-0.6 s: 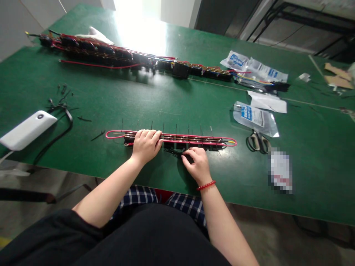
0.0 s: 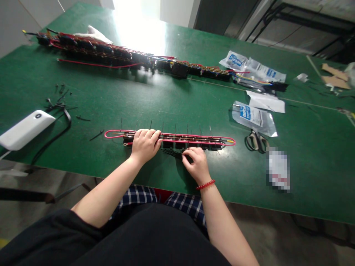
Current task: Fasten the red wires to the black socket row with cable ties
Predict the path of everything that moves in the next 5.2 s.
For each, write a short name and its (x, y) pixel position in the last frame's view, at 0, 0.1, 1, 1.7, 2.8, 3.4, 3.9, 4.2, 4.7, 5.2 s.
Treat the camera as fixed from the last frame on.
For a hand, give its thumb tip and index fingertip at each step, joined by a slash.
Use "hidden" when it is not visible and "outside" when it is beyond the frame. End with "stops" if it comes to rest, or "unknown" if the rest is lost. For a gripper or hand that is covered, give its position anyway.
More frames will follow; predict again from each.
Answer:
black cable tie: hidden hidden hidden (183, 156) (191, 152) (181, 129) (177, 132) (176, 136) (176, 138) (177, 139)
left hand: (161, 139)/(161, 132) (161, 140)/(161, 132) (175, 158)/(179, 152) (174, 157)/(176, 157) (177, 162)/(178, 161) (177, 159)/(176, 160) (176, 157)/(177, 158) (175, 155)/(177, 154) (170, 146)/(175, 145) (176, 148)/(178, 147)
right hand: (184, 155)/(182, 156) (184, 155)/(183, 156) (185, 156)/(184, 158) (185, 158)/(183, 156) (199, 151)/(198, 152) (185, 124)/(186, 123) (178, 129)/(178, 128) (178, 131)/(176, 131) (177, 132)/(175, 133) (178, 133)/(175, 134)

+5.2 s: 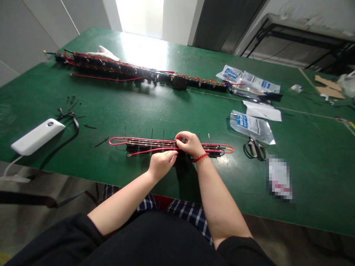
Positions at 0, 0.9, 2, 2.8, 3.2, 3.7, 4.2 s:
right hand: (177, 141)/(175, 141) (178, 141)/(176, 142) (179, 147)/(177, 146) (179, 149)/(176, 147) stops

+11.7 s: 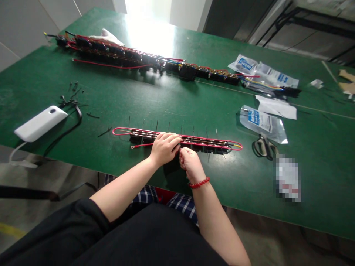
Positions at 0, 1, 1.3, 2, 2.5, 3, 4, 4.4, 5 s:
left hand: (180, 144)/(183, 141) (179, 143)/(181, 140) (179, 143)/(180, 142) (179, 143)/(181, 142) (179, 143)/(181, 143) (179, 142)/(181, 143) (178, 142)/(180, 143) (174, 143)/(181, 143) (165, 146)/(171, 140)
right hand: (178, 149)/(182, 155) (177, 149)/(182, 155) (177, 150)/(183, 156) (180, 151)/(181, 153) (182, 149)/(183, 155) (181, 149)/(182, 156) (182, 144)/(183, 139) stops

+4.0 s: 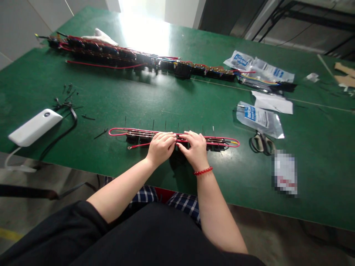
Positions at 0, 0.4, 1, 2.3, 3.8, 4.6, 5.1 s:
short black socket row with red wires: (175, 140) (175, 140) (176, 139) (187, 141) stops
left hand: (174, 141)/(177, 142) (171, 142)/(177, 141) (161, 145)/(168, 139) (150, 142)/(151, 139) (152, 140)/(154, 140) (147, 139)/(153, 137) (146, 139)/(153, 137)
right hand: (178, 142)/(179, 137) (177, 142)/(179, 139) (177, 140)/(180, 140) (188, 141)/(191, 139) stops

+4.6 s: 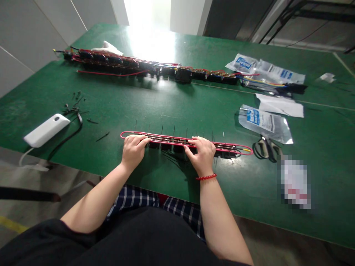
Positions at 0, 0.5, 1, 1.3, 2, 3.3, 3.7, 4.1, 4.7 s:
left hand: (145, 142)/(151, 141) (144, 142)/(151, 140) (144, 142)/(150, 140) (144, 143)/(150, 140) (144, 143)/(150, 140) (144, 141)/(151, 138) (152, 145)/(152, 139) (151, 145)/(153, 141) (148, 144)/(154, 143)

